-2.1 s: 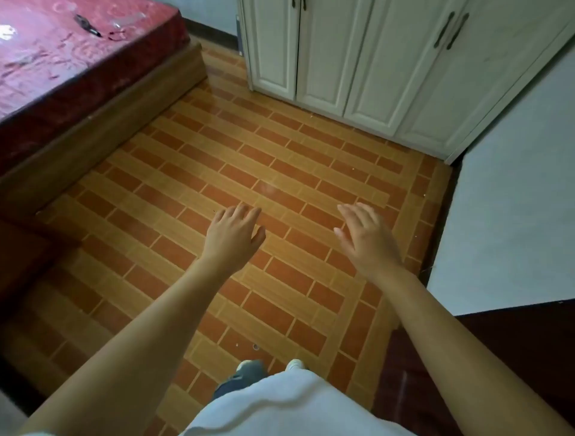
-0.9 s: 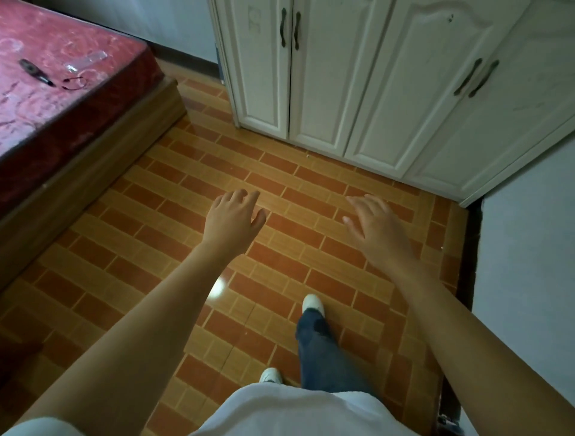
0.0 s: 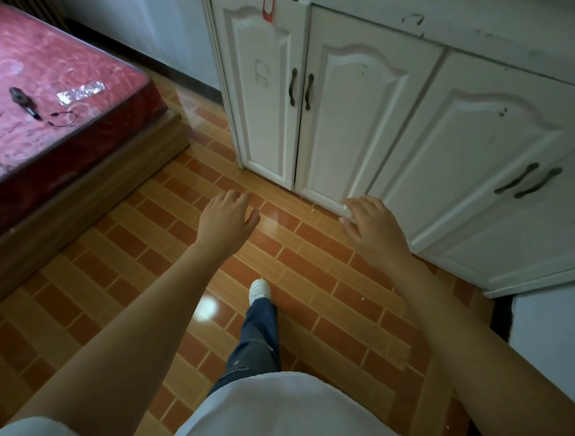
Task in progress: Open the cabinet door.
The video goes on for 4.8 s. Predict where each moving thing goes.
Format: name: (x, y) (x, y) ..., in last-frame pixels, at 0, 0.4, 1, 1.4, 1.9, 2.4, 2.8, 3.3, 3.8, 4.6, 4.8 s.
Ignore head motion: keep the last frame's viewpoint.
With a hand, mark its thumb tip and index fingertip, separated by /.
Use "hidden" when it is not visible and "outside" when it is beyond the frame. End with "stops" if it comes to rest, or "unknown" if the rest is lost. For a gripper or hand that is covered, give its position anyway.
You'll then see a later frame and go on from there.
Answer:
white cabinet door with red sticker: (265, 97) (265, 97) (265, 97) (265, 97) (265, 97) (265, 97) (265, 97) (254, 69) (254, 72) (249, 79) (244, 77)
left hand: (256, 209)/(249, 191) (246, 117)/(241, 106) (255, 78)/(249, 72) (277, 77)/(270, 72) (280, 108)/(277, 101) (286, 124)/(284, 112) (290, 108)/(286, 91) (292, 97)/(289, 92) (289, 100)/(286, 100) (273, 109)/(271, 105) (264, 112)/(261, 108)
right hand: (342, 217)/(343, 200) (305, 129)/(309, 119) (312, 88)/(316, 80) (328, 81)/(330, 74) (314, 117)/(316, 109) (308, 131)/(313, 122) (311, 124)/(315, 111) (314, 123)/(314, 105) (314, 122)/(312, 104) (288, 152)/(282, 138) (282, 154)/(273, 143)

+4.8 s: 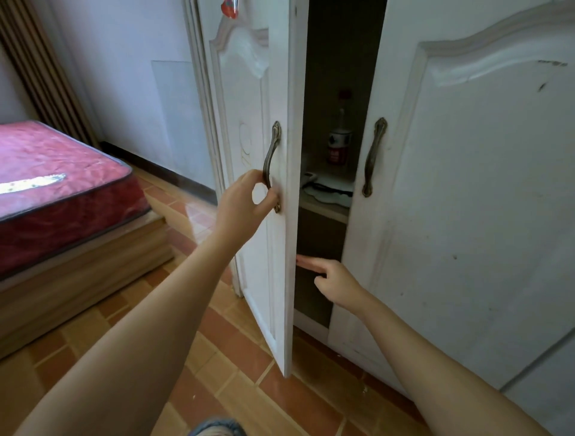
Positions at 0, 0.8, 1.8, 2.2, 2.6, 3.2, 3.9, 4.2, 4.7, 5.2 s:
white cabinet door with red sticker: (252, 157) (203, 174) (166, 181) (165, 176) (165, 184) stops
plain white cabinet door: (476, 207) (476, 207) (476, 207) (476, 207) (476, 207) (476, 207) (476, 207) (496, 211) (511, 216) (493, 229)
left hand: (277, 185)/(271, 179) (172, 196)/(174, 190) (86, 219)/(37, 174) (76, 217)/(29, 172) (103, 232)/(76, 201) (269, 245)/(260, 223) (331, 252)/(330, 226) (347, 248)/(352, 228) (351, 243)/(354, 232) (341, 264)/(341, 252)
right hand: (314, 279)/(294, 256) (236, 298)/(210, 275) (160, 270)/(130, 241) (153, 256)/(123, 231) (167, 249)/(157, 227) (333, 234)/(335, 216) (371, 175)/(373, 154) (371, 174)/(376, 158) (371, 175)/(374, 169) (363, 192)/(365, 184)

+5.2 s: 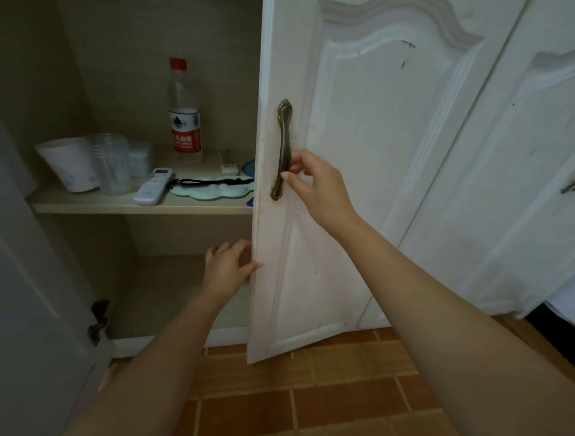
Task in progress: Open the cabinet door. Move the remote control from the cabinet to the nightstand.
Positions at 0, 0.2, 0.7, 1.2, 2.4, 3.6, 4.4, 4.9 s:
plain white cabinet door: (359, 180) (372, 193) (444, 231) (564, 279) (571, 263) outside stops
left hand: (260, 257)/(252, 246) (270, 276)/(260, 266) (326, 341)/(318, 334) (472, 422)/(441, 397) (566, 405)/(565, 363) (170, 256)/(161, 229) (165, 198)/(145, 184) (163, 191)/(145, 183)
right hand: (283, 174)/(280, 166) (300, 188)/(295, 178) (391, 245)/(381, 227) outside outside (271, 245)/(274, 217) (238, 186)/(242, 172) (228, 165)/(239, 167)

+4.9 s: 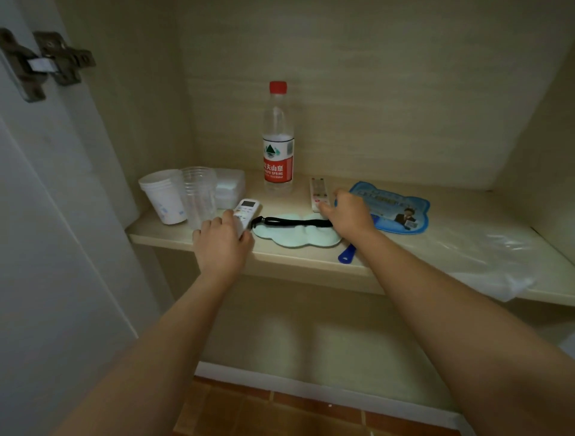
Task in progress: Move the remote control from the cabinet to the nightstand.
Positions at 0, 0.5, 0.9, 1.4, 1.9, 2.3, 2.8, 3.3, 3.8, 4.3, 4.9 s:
white remote with display screen: (243, 217) (244, 217) (244, 213) (254, 164) outside hidden hidden hidden hidden hidden hidden
white remote with colorful buttons: (319, 193) (319, 193) (326, 182) (367, 146) outside hidden hidden hidden hidden hidden hidden
left hand: (244, 230)/(229, 218) (245, 227)/(230, 217) (245, 225)/(231, 211) (257, 179)/(239, 160) unknown
right hand: (319, 202)/(332, 203) (315, 206)/(326, 206) (324, 196)/(333, 194) (379, 161)/(383, 150) unknown

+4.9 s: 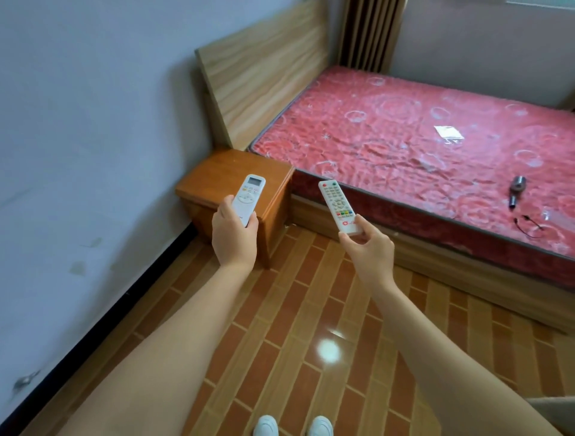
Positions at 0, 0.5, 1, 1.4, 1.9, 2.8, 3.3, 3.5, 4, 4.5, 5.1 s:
white remote with display screen: (247, 199) (272, 178) (278, 144) (272, 133) (260, 121) (210, 138) (211, 151) (216, 163) (220, 177) stops
white remote with colorful buttons: (339, 207) (359, 187) (346, 146) (329, 129) (307, 111) (241, 122) (232, 139) (234, 149) (234, 166) (232, 171) (232, 173)
left hand: (251, 210)/(230, 195) (287, 182)/(266, 169) (292, 136)/(277, 127) (287, 120)/(274, 112) (281, 101)/(268, 98) (225, 111)/(215, 112) (224, 125)/(213, 126) (227, 138)/(215, 138) (230, 153)/(219, 155) (231, 158)/(219, 163) (232, 160)/(221, 163)
right hand: (342, 233)/(356, 212) (371, 203)/(384, 184) (350, 147)/(361, 136) (335, 124)/(343, 115) (324, 100)/(325, 92) (255, 101)/(252, 95) (243, 115)/(240, 111) (242, 126)/(239, 122) (241, 148)/(237, 144) (241, 155)/(237, 150) (241, 157)/(236, 150)

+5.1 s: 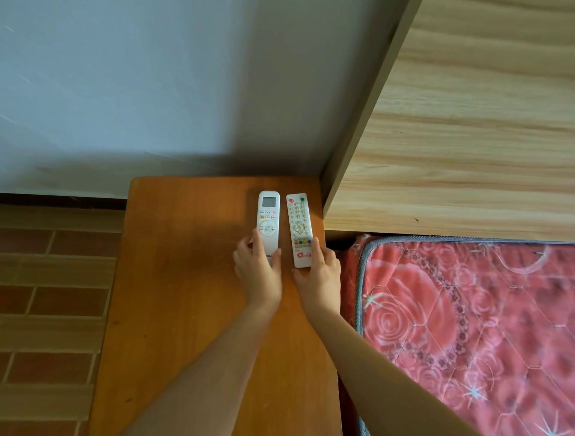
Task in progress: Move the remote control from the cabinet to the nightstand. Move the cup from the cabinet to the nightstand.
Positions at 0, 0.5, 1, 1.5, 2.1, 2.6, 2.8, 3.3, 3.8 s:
left hand: (276, 247)/(252, 226) (268, 248)/(251, 225) (263, 247)/(246, 225) (124, 207)/(108, 167) unknown
right hand: (296, 264)/(316, 234) (289, 261)/(303, 233) (295, 260)/(299, 238) (272, 208)/(282, 156) unknown

